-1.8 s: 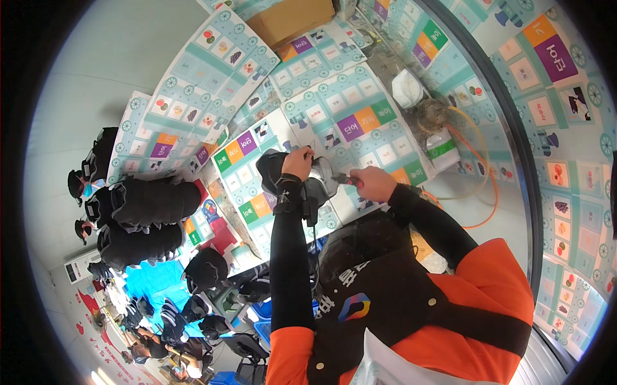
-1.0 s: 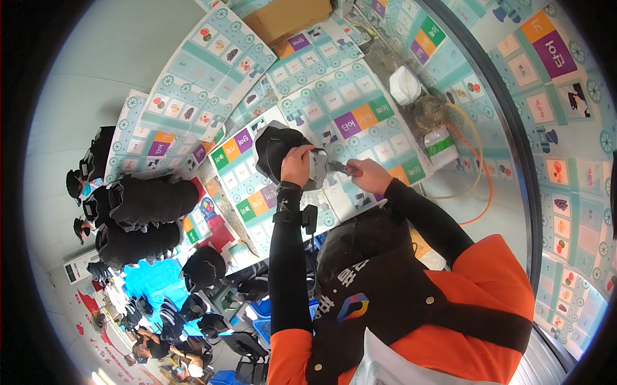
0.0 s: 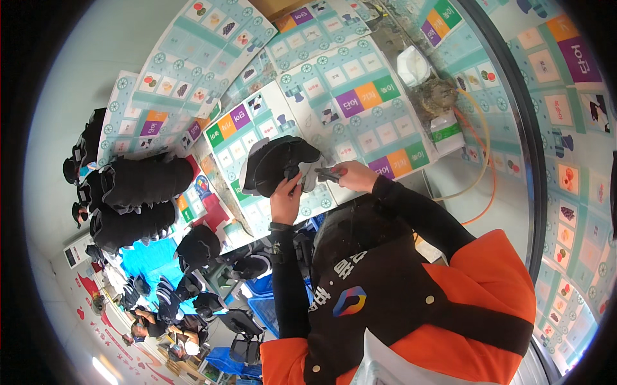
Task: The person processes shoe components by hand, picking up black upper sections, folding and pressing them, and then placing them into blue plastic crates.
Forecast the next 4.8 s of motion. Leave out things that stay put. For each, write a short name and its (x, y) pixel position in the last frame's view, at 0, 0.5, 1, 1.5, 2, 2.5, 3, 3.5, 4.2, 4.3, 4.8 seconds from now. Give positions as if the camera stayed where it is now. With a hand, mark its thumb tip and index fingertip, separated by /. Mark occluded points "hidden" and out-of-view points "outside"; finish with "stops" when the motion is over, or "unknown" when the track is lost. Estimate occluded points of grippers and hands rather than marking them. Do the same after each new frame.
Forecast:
black shoe upper with grey lining: (280, 165) (283, 162) (287, 187) (291, 170) (282, 175) (277, 177) (256, 207) (236, 279) (286, 308) stops
metal spray gun with hose: (330, 174) (334, 172) (377, 124) hidden hidden hidden hidden hidden hidden hidden hidden
left hand: (300, 187)/(299, 174) (303, 186)/(302, 175) (269, 195)/(267, 186) (262, 193)/(262, 182) (253, 198)/(252, 188) (252, 207)/(250, 195) (239, 242)/(234, 230) (231, 309)/(224, 299) (283, 322)/(280, 318) stops
right hand: (340, 177)/(337, 175) (345, 183)/(347, 184) (369, 136)/(372, 117) (316, 126)/(321, 135) (313, 129)/(310, 139) (310, 132)/(310, 136) (299, 182)/(282, 170) (274, 262)/(237, 241) outside outside outside

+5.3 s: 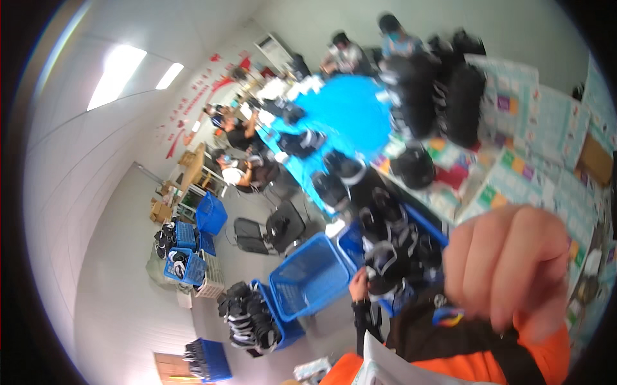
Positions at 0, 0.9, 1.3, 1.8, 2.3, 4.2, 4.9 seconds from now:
black shoe upper with grey lining: (386, 268) (405, 264) (408, 265) (410, 265) (409, 264) (433, 259) (449, 250)
left hand: (364, 275)/(365, 269) (385, 264)/(387, 260) (387, 267)/(389, 262) (391, 266)/(390, 261) (391, 266)/(390, 261) (415, 262)/(414, 256) (433, 248)/(432, 242)
right hand: (507, 336)/(500, 301) (482, 221)/(490, 197) (471, 254)/(480, 245) (493, 221)/(493, 243) (524, 225)/(522, 236) (549, 245)/(552, 251) (546, 269)/(547, 271)

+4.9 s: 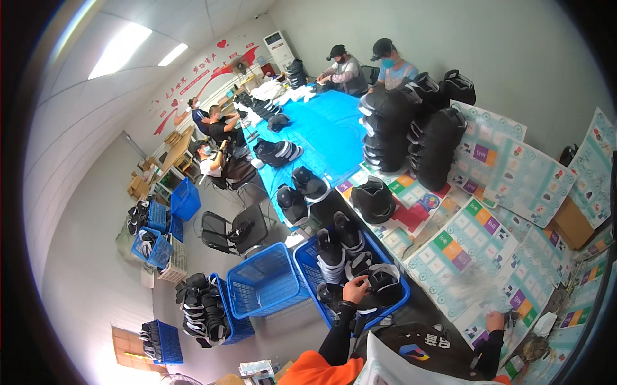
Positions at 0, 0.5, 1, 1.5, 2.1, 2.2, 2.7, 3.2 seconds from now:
black shoe upper with grey lining: (384, 286) (399, 285) (415, 272) (382, 280) (400, 269) (405, 269) (387, 284) (420, 275)
left hand: (367, 282)/(368, 276) (382, 281)/(383, 275) (390, 269)/(393, 260) (360, 280)/(363, 271) (384, 267)/(387, 256) (385, 269)/(388, 259) (377, 281)/(375, 275) (406, 278)/(406, 266)
right hand: (488, 315)/(490, 318) (493, 316)/(497, 317) (444, 270)/(444, 283) (442, 265)/(438, 236) (425, 258)/(416, 222) (436, 244)/(434, 218) (485, 319)/(491, 313) (496, 328)/(504, 320)

